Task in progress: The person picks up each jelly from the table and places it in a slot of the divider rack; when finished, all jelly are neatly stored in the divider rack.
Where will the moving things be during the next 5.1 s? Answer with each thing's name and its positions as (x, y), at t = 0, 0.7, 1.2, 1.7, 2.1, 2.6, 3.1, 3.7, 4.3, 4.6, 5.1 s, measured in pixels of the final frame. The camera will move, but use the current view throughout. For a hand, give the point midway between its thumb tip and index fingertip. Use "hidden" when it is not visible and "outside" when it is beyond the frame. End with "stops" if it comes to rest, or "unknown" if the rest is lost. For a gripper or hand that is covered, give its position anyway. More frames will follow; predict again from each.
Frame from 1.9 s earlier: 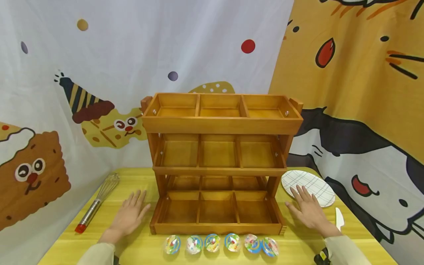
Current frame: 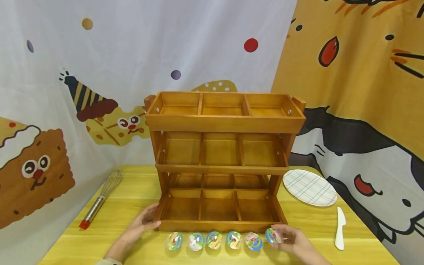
pink jelly cup: (274, 236) (196, 194) (175, 202) stops
pink jelly cup: (254, 241) (254, 241) (254, 241) (254, 241) (254, 241) (254, 241) (254, 241) (254, 241) (222, 215) (193, 204) (184, 212)
right hand: (274, 237) (195, 196) (173, 205) (174, 202) (190, 196) (239, 226) (255, 240) (255, 243) (222, 218) (193, 207) (184, 214)

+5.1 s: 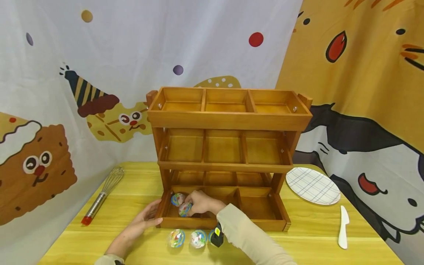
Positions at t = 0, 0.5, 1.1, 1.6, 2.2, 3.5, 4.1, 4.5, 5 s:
yellow jelly cup: (237, 236) (237, 236) (237, 236) (237, 236) (236, 238) (212, 197) stops
right hand: (186, 212) (187, 212) (224, 208) (242, 235) (236, 240) (211, 199) (214, 197) (222, 205) (222, 234)

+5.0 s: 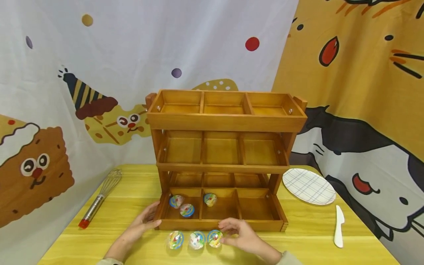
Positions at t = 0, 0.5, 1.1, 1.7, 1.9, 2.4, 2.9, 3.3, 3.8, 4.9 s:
yellow jelly cup: (215, 239) (215, 239) (219, 218) (217, 209) stops
white jelly cup: (197, 240) (197, 240) (197, 240) (197, 240) (197, 240) (197, 240) (197, 240) (196, 239) hidden (245, 199)
right hand: (220, 234) (215, 241) (220, 221) (217, 210) (217, 211) (217, 202) (197, 237) (196, 243) unknown

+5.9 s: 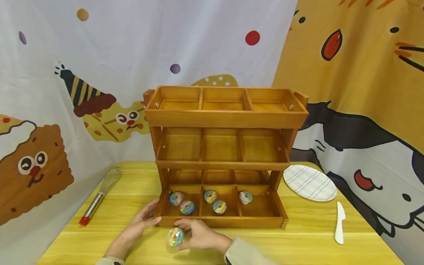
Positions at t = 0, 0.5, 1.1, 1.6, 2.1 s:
pale yellow jelly cup: (176, 237) (181, 236) (241, 226) (264, 206) (259, 206)
right hand: (175, 239) (177, 241) (237, 228) (261, 206) (256, 207)

